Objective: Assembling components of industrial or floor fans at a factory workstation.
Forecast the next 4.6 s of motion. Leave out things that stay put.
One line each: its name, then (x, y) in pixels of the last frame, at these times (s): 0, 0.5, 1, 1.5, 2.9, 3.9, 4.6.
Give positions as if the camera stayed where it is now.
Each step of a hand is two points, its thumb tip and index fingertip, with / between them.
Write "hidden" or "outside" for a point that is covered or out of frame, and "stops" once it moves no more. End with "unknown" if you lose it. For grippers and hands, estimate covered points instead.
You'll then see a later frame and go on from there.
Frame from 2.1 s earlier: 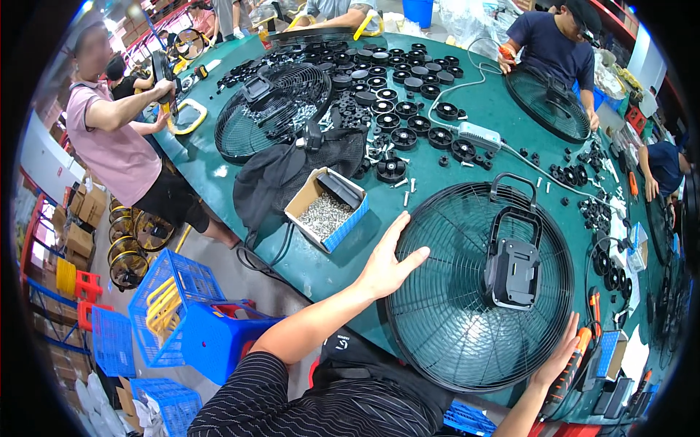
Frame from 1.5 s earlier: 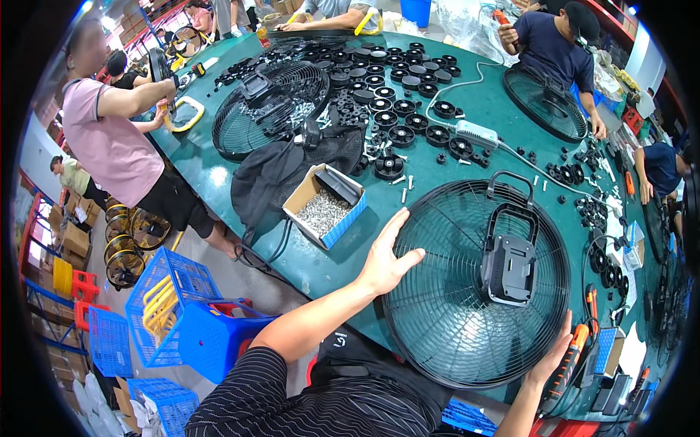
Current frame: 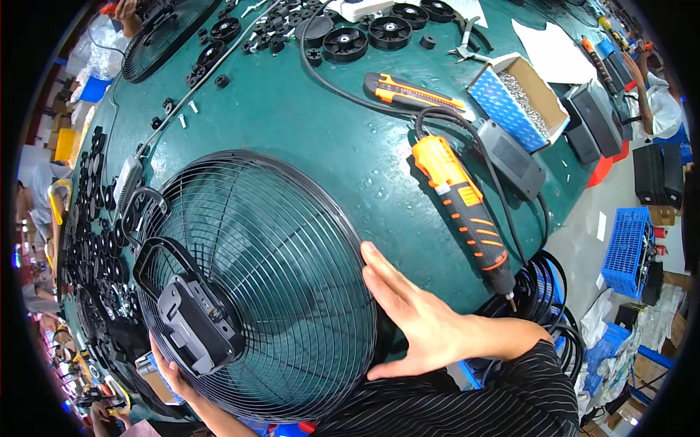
orange and black electric screwdriver: (462, 210) (462, 210) (462, 210) (462, 210) (462, 210) (639, 227) outside
right hand: (375, 370)/(365, 267) (382, 383)/(395, 310) (382, 384)/(384, 304) (383, 377)/(388, 296) (467, 250)/(486, 205) (669, 235)/(658, 191) outside

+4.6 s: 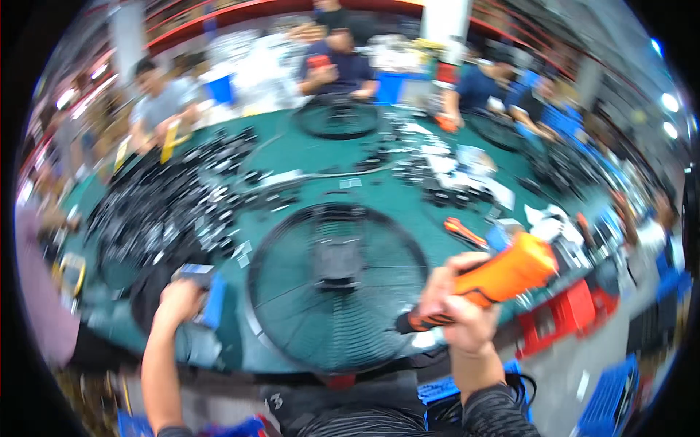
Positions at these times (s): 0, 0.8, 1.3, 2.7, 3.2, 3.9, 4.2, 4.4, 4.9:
black wire fan grille with motor housing: (337, 286) (337, 286) (337, 286) (357, 295) (360, 291) (350, 296) stops
orange and black electric screwdriver: (481, 284) (544, 299) (562, 273) (480, 222) (480, 225) (505, 245) (513, 272) (508, 267) (519, 277)
small silver screw: hidden (360, 310) hidden (437, 280) hidden hidden hidden hidden hidden
left hand: (201, 298)/(202, 293) (352, 306)/(358, 302) (397, 303)/(394, 306) (432, 278)/(430, 282) (434, 278)/(432, 285) (399, 228)/(402, 216) (192, 276)/(188, 274) (206, 311)/(201, 306) (204, 296)/(204, 293)
right hand: (448, 301)/(460, 255) (508, 308)/(529, 269) (539, 306)/(556, 266) (463, 236)/(461, 210) (454, 250)/(450, 219) (494, 253)/(500, 231) (501, 265)/(509, 250) (495, 262)/(503, 249) (507, 268)/(515, 256)

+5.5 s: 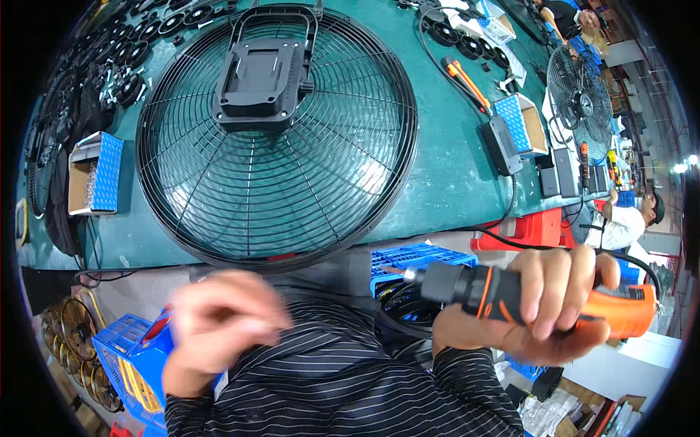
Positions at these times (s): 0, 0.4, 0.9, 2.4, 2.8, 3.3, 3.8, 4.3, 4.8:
black wire fan grille with motor housing: (276, 137) (276, 137) (276, 137) (281, 166) (285, 173) (283, 176) (284, 173) (279, 166) (274, 160)
orange and black electric screwdriver: (536, 299) (506, 305) (493, 312) (468, 271) (467, 270) (460, 260) (436, 223) (433, 226) (439, 236)
small silver screw: hidden (358, 282) (369, 267) (364, 220) (364, 221) (359, 220) (343, 213) hidden hidden
left hand: (265, 329)/(268, 315) (342, 275)/(362, 280) (357, 260)/(376, 268) (272, 281)/(242, 214) (266, 274)/(244, 206) (259, 280)/(237, 191) (260, 274)/(242, 191) (275, 272)/(251, 196) (274, 272)/(249, 196)
right hand: (603, 334)/(618, 263) (571, 330)/(583, 277) (517, 370)/(552, 321) (497, 320)/(528, 268) (502, 318)/(534, 265) (494, 313)/(525, 254) (476, 276)/(476, 176) (439, 288)/(454, 207) (418, 320)/(408, 265)

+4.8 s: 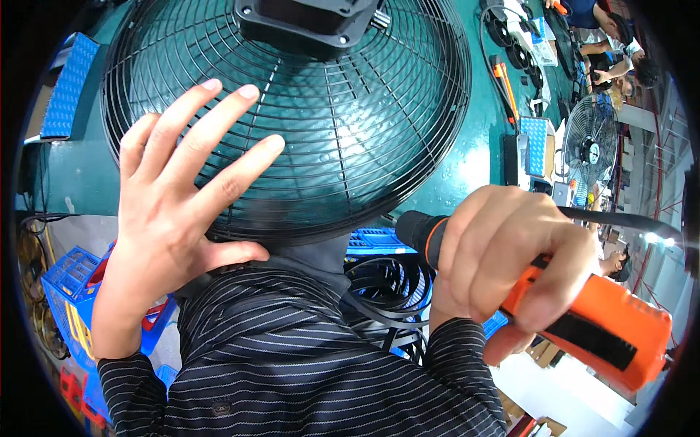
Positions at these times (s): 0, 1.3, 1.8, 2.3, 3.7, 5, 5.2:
black wire fan grille with motor housing: (290, 98) (317, 47) (317, 47) (317, 47) (317, 47) (295, 91) (295, 91)
orange and black electric screwdriver: (536, 290) (530, 211) (525, 186) (580, 290) (544, 321) (445, 292) (410, 289)
small silver screw: hidden hidden hidden hidden (246, 262) (266, 200) (237, 196)
right hand: (474, 356)/(520, 323) (517, 193)/(544, 189) (500, 170)/(529, 163) (570, 290)/(601, 241) (495, 343)/(560, 274) (423, 409)/(566, 320) (372, 420)/(560, 282)

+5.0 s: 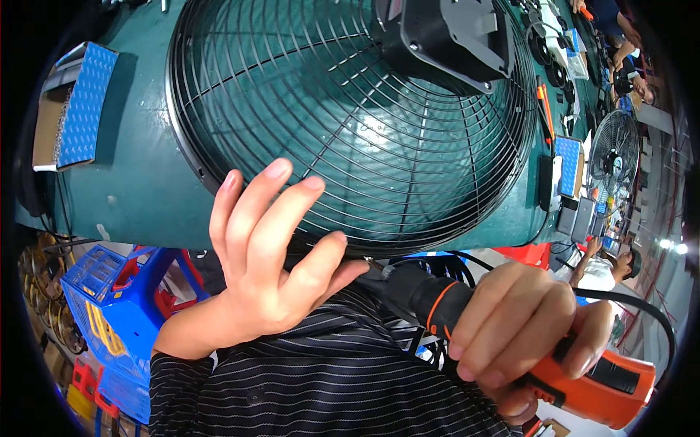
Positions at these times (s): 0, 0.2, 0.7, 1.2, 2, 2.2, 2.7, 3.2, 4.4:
black wire fan grille with motor housing: (355, 115) (356, 115) (350, 110) (355, 105) (388, 65) (388, 65) (388, 65) (410, 87) (378, 114)
orange and black electric screwdriver: (514, 341) (508, 353) (482, 374) (494, 379) (531, 263) (533, 260) (511, 230) (541, 182) (509, 327)
small silver screw: (369, 260) (349, 263) (334, 267) hidden hidden hidden hidden hidden hidden
left hand: (355, 265)/(333, 231) (334, 260)/(328, 191) (324, 255)/(335, 191) (329, 261)/(342, 196) (94, 117)/(97, 113) (93, 114)/(93, 112) (172, 9)/(158, 18) (232, 91)/(234, 104) (327, 307)/(338, 298)
right hand: (489, 413)/(581, 368) (469, 425)/(582, 366) (449, 425)/(548, 393) (472, 418)/(468, 418) (547, 271)/(555, 236) (542, 266)/(550, 231) (510, 218)/(515, 202) (534, 188)/(534, 167) (574, 355)/(594, 283)

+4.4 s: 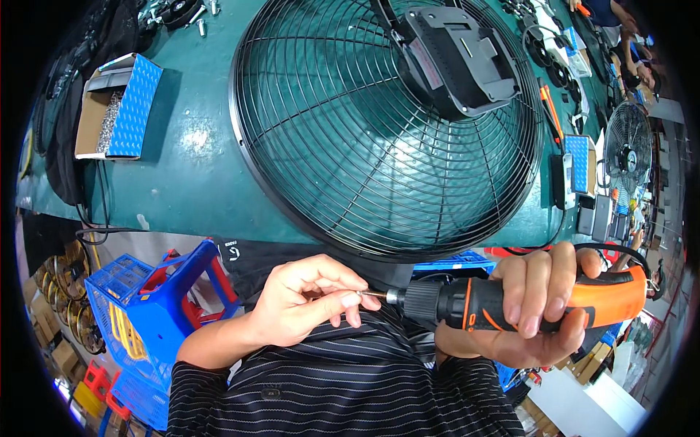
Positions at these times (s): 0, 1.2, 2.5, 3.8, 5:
black wire fan grille with motor housing: (388, 122) (379, 131) (388, 117) (383, 101) (383, 101)
orange and black electric screwdriver: (520, 302) (483, 295) (454, 350) (552, 139) (580, 246)
left hand: (349, 296)/(359, 288) (350, 257)/(341, 207) (345, 228)/(358, 204) (268, 210)/(211, 148) (110, 118)/(111, 107)
right hand: (590, 324)/(599, 248) (465, 393)/(544, 309) (415, 401)/(440, 403) (553, 114)/(537, 106) (583, 231)/(591, 216)

